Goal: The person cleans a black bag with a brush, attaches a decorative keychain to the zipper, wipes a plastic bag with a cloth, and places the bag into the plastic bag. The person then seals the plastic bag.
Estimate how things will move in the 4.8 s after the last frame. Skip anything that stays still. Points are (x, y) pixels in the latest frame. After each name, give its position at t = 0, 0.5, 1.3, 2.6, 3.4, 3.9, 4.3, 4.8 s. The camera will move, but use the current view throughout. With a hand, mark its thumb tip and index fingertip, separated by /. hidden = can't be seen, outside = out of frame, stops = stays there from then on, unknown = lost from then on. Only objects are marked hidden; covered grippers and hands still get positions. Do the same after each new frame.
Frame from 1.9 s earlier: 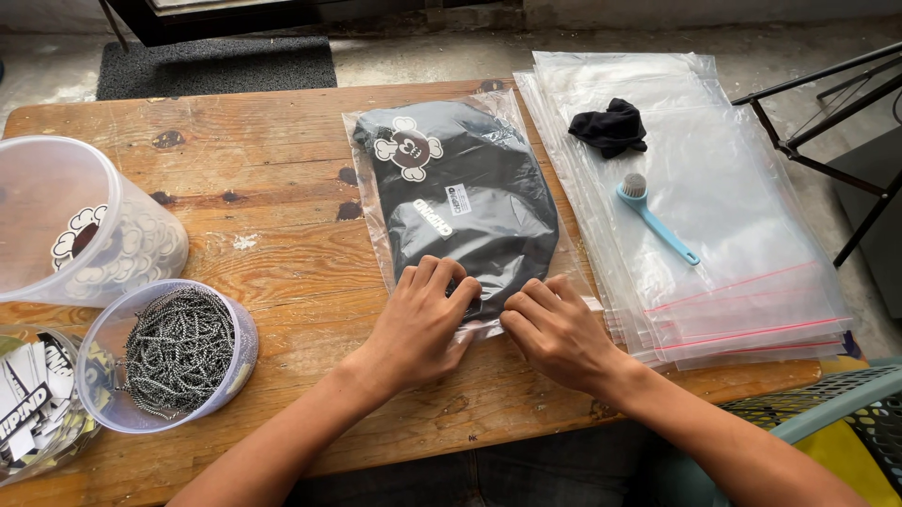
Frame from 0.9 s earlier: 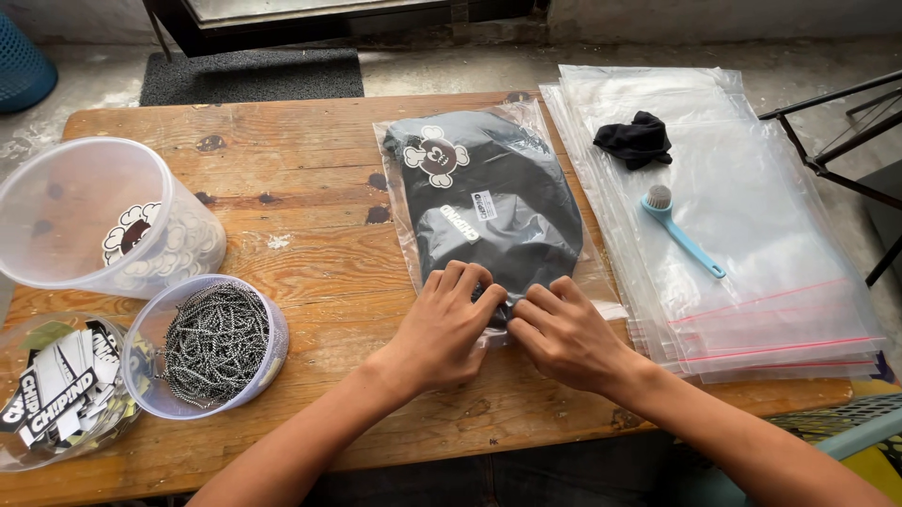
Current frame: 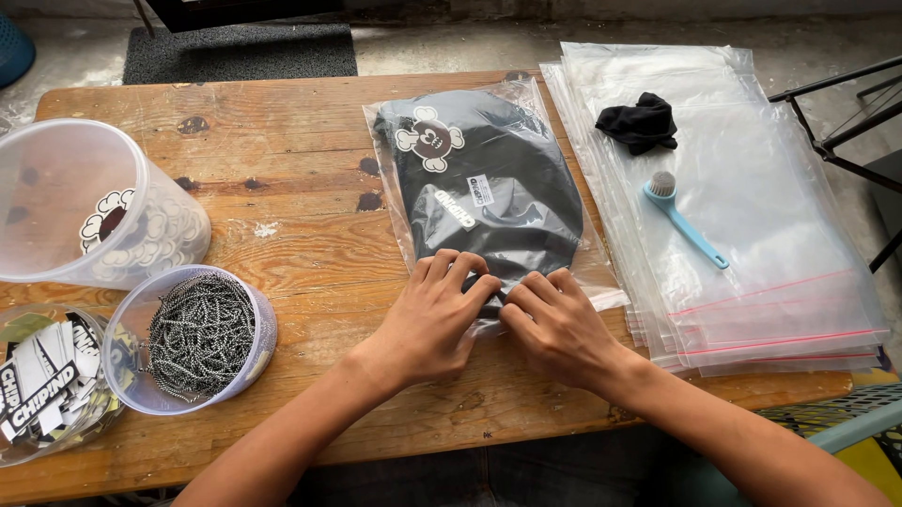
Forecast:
black bag in clear plastic bag: (483, 200) (484, 198) (482, 207) (477, 208) (476, 200) (456, 241) (518, 247) (561, 275)
left hand: (466, 334)/(483, 298) (452, 336)/(483, 295) (444, 280)/(478, 262) (438, 267)/(460, 258) (473, 305)/(485, 296) (489, 333)/(509, 284) (482, 314)/(510, 291) (536, 313)/(547, 259)
right hand: (508, 309)/(514, 320) (499, 311)/(506, 323) (483, 325)/(488, 334) (446, 334)/(456, 339) (529, 249)/(552, 219) (490, 140)/(509, 107) (605, 188)/(596, 186) (667, 192)/(611, 210)

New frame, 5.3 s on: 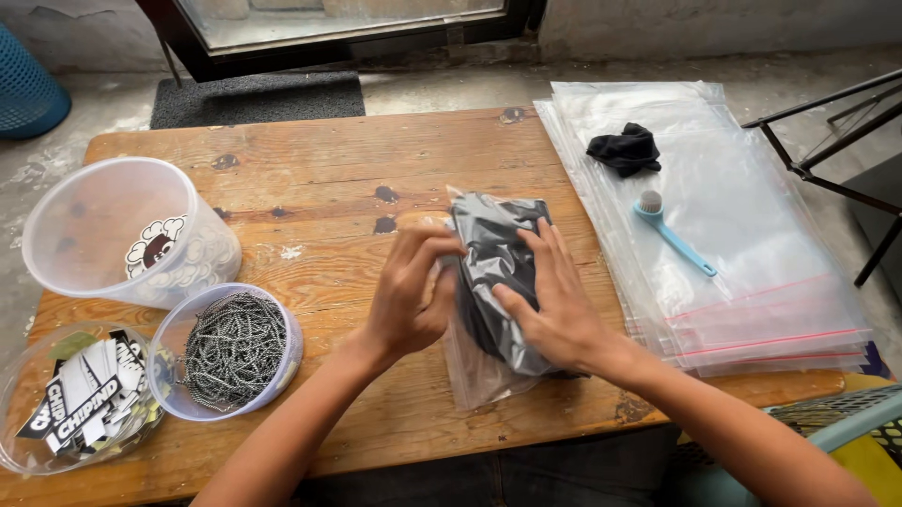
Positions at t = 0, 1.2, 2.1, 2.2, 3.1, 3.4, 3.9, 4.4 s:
left hand: (450, 267)/(468, 255) (479, 287)/(485, 237) (494, 273)/(517, 228) (492, 270)/(519, 227) (506, 284)/(527, 233) (511, 277)/(533, 228) (491, 342)/(489, 308) (480, 339)/(481, 312)
right hand: (494, 294)/(518, 234) (466, 351)/(502, 253) (466, 347)/(493, 274) (474, 359)/(484, 291) (475, 356)/(520, 265) (474, 358)/(515, 271) (502, 280)/(523, 269) (415, 239)/(423, 239)

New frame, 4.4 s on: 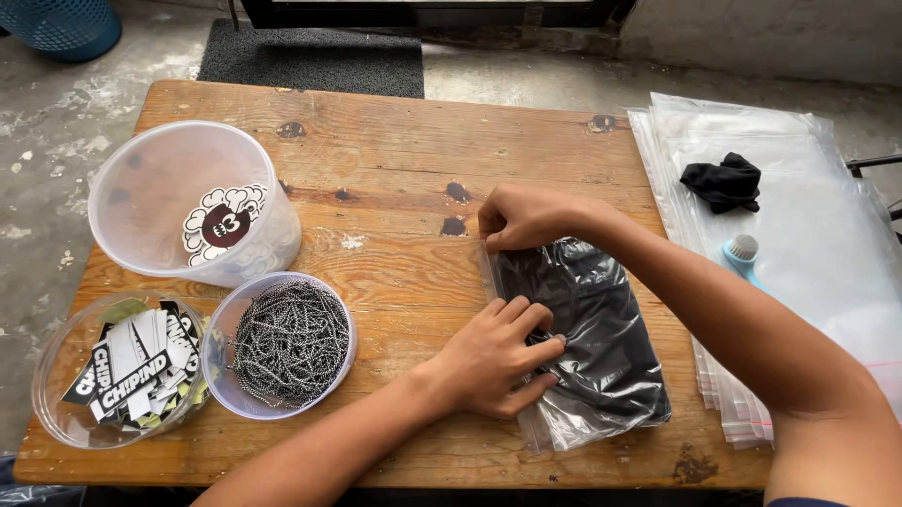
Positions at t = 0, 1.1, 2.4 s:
black bag in clear plastic bag: (578, 331) (580, 335) (640, 334)
left hand: (555, 376)/(559, 347) (556, 377)/(570, 345) (526, 305)/(516, 294)
right hand: (487, 248)/(494, 248) (493, 248)/(497, 249) (740, 314)/(726, 290)

